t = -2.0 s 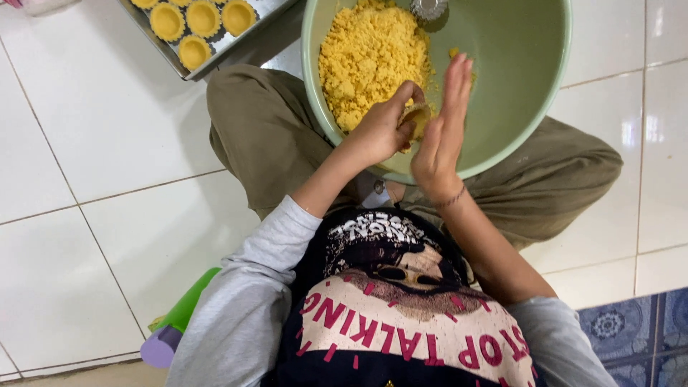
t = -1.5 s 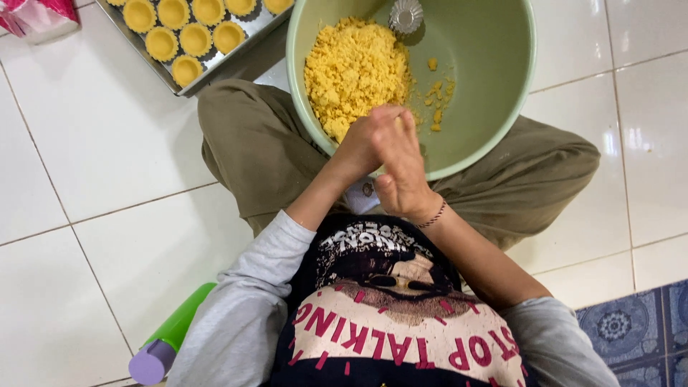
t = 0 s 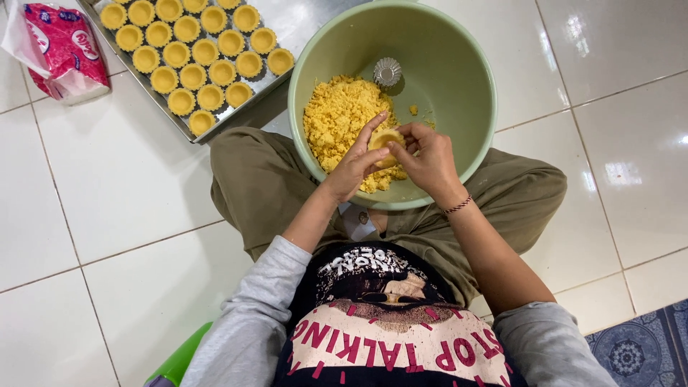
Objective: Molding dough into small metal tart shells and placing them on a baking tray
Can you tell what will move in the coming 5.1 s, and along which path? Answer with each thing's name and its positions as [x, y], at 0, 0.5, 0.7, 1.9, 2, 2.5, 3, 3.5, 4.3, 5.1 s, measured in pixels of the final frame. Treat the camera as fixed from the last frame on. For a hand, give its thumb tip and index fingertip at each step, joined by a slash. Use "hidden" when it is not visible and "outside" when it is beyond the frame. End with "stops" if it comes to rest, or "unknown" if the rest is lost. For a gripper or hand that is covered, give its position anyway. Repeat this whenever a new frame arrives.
dough-lined fluted tart mold: [386, 146] [385, 160] [380, 152] [383, 151] [390, 134] [395, 156] [387, 154] [394, 142] [394, 145] [402, 154]
left hand: [391, 157]/[384, 115] [383, 161]/[384, 113] [365, 124]/[385, 104] [357, 110]/[393, 96] [350, 108]/[393, 94] [367, 113]/[404, 105] [357, 119]/[397, 98] [354, 114]/[407, 100] [353, 108]/[402, 101] [397, 157]/[394, 94]
right hand: [390, 146]/[395, 134] [388, 149]/[390, 134] [384, 146]/[390, 136] [377, 159]/[383, 93] [389, 174]/[391, 110] [415, 149]/[377, 106] [406, 158]/[377, 108] [390, 173]/[398, 99] [396, 127]/[399, 81] [405, 151]/[409, 140]

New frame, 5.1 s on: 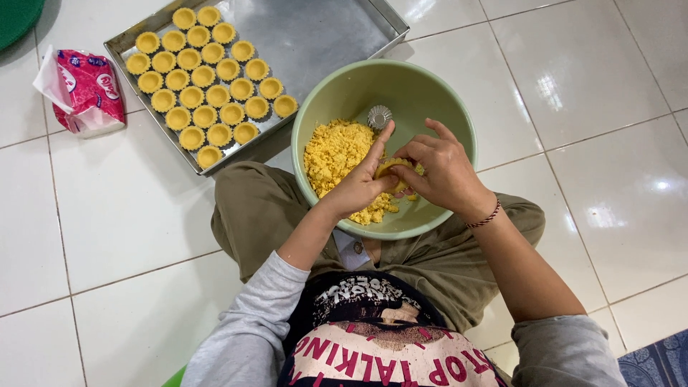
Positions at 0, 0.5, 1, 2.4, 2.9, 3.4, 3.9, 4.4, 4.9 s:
dough-lined fluted tart mold: [396, 174] [397, 180] [390, 176] [398, 185] [395, 197] [393, 175] [398, 178] [398, 174] [397, 184]
left hand: [391, 177]/[388, 123] [392, 183]/[391, 126] [367, 148]/[398, 135] [394, 186]/[392, 132] [390, 196]/[390, 141] [366, 156]/[391, 145] [355, 156]/[395, 147] [396, 183]/[390, 135] [390, 186]/[390, 130]
right hand: [398, 171]/[401, 161] [396, 175]/[399, 165] [399, 166]/[398, 128] [395, 180]/[395, 166] [393, 190]/[391, 179] [395, 175]/[392, 144] [385, 197]/[392, 135] [390, 176]/[392, 152] [394, 179]/[393, 164]

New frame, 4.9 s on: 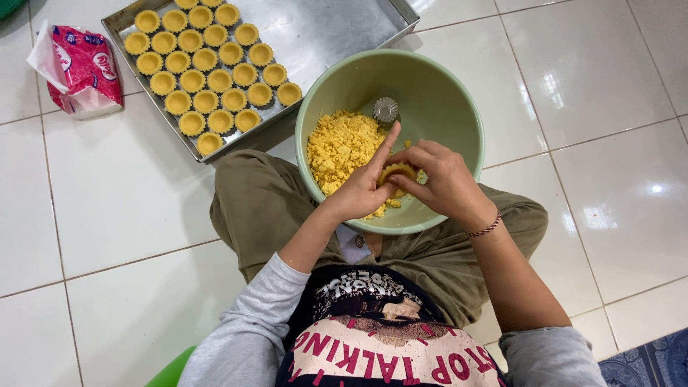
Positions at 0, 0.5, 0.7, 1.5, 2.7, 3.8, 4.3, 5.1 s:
dough-lined fluted tart mold: [399, 178] [395, 174] [389, 174] [387, 169] [351, 32] hidden outside hidden
left hand: [392, 180]/[394, 123] [388, 163]/[395, 125] [366, 145]/[398, 135] [343, 130]/[383, 123] [391, 137]/[398, 123] [349, 87]/[355, 69] [334, 88]/[338, 74] [326, 88]/[328, 72]
right hand: [396, 174]/[396, 158] [392, 175]/[396, 157] [416, 162]/[415, 125] [385, 161]/[389, 150] [347, 50]/[361, 22] [435, 168]/[428, 142] [379, 195]/[396, 154] [378, 214]/[390, 217]

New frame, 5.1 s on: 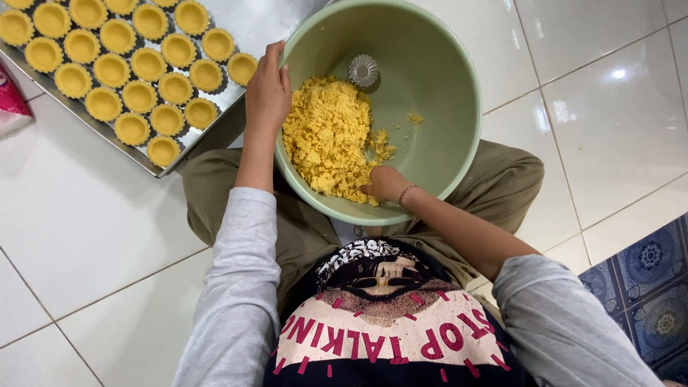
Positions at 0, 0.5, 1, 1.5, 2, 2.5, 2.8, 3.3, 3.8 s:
lump of yellow dough: hidden hidden hidden hidden [394, 157] [397, 151] [408, 144] [384, 145] hidden
left hand: [284, 68]/[282, 47] [274, 67]/[272, 45] [277, 66]/[274, 45] [276, 65]/[274, 44] [322, 92]/[309, 57] [391, 171]/[395, 149] [381, 171]/[379, 158] [383, 135]/[384, 99] [317, 132]/[335, 106]
right hand: [365, 191]/[378, 192] [370, 205]/[378, 201] [387, 164]/[383, 151] [370, 207]/[369, 195] [387, 148]/[394, 139] [397, 147]/[394, 142] [412, 139]/[408, 128] [383, 125]/[374, 124] [365, 182]/[368, 180]

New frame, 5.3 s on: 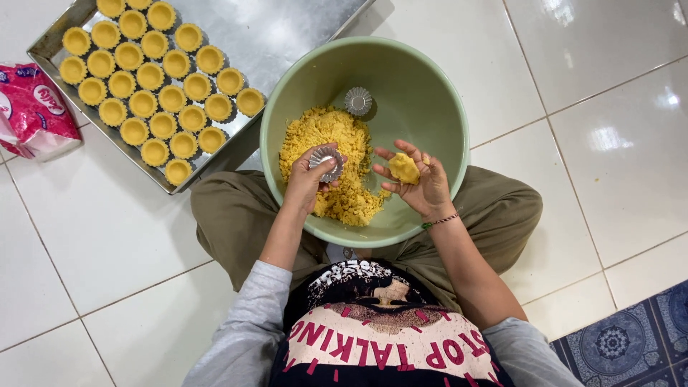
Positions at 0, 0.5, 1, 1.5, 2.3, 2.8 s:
fluted metal tart mold: [326, 164] [350, 168] [357, 168] [366, 170] [377, 179] [374, 184]
lump of yellow dough: [403, 168] [382, 164] [363, 170] [367, 170] [379, 179] [376, 187]
left hand: [334, 160]/[332, 144] [332, 150]/[353, 148] [351, 162]/[358, 150] [358, 171]/[362, 153] [370, 189]/[372, 150] [369, 196]/[361, 148]
right hand: [422, 153]/[395, 145] [373, 181]/[386, 150] [372, 168]/[380, 140] [364, 173]/[365, 174] [380, 186]/[374, 167] [379, 189]/[372, 169]

